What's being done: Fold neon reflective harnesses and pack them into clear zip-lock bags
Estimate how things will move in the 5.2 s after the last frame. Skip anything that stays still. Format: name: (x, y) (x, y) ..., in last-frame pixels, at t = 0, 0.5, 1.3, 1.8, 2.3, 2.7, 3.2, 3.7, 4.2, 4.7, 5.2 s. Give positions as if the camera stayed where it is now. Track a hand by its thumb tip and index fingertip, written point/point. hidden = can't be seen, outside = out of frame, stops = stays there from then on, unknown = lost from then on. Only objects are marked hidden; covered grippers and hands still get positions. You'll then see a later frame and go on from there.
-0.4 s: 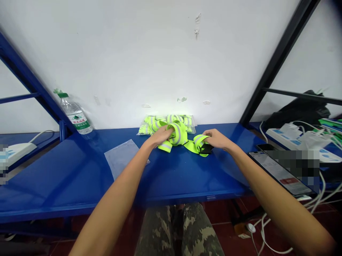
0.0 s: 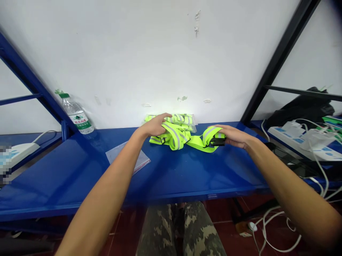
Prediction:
neon reflective harness with black buckles: (184, 137) (190, 133) (188, 139) (191, 143) (191, 140) (188, 140) (188, 149) (187, 148) (186, 149) (185, 145) (184, 149)
left hand: (166, 132)/(173, 118) (160, 104)/(157, 97) (168, 125)/(171, 115) (177, 128)/(182, 125) (176, 123)/(176, 118) (166, 110)/(167, 118) (195, 142)/(188, 137) (184, 126)/(181, 128) (184, 130)/(186, 136) (174, 129)/(173, 125) (180, 138)/(179, 135)
right hand: (213, 133)/(208, 132) (236, 113)/(232, 111) (216, 130)/(206, 122) (202, 137)/(198, 132) (199, 136)/(199, 138) (204, 136)/(202, 127) (198, 132)/(199, 130) (198, 131)/(196, 131) (193, 129)/(192, 129) (196, 139)/(192, 129) (184, 139)/(185, 138)

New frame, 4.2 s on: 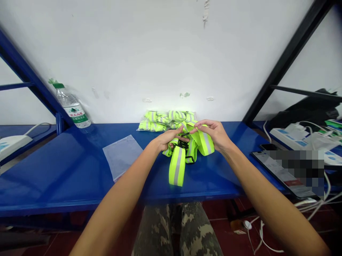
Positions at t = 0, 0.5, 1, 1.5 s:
left hand: (187, 128)/(187, 134) (175, 127)/(174, 123) (182, 136)/(181, 133) (170, 153)/(175, 145)
right hand: (196, 127)/(195, 127) (199, 138)/(194, 127) (185, 137)/(186, 137) (195, 135)/(194, 133)

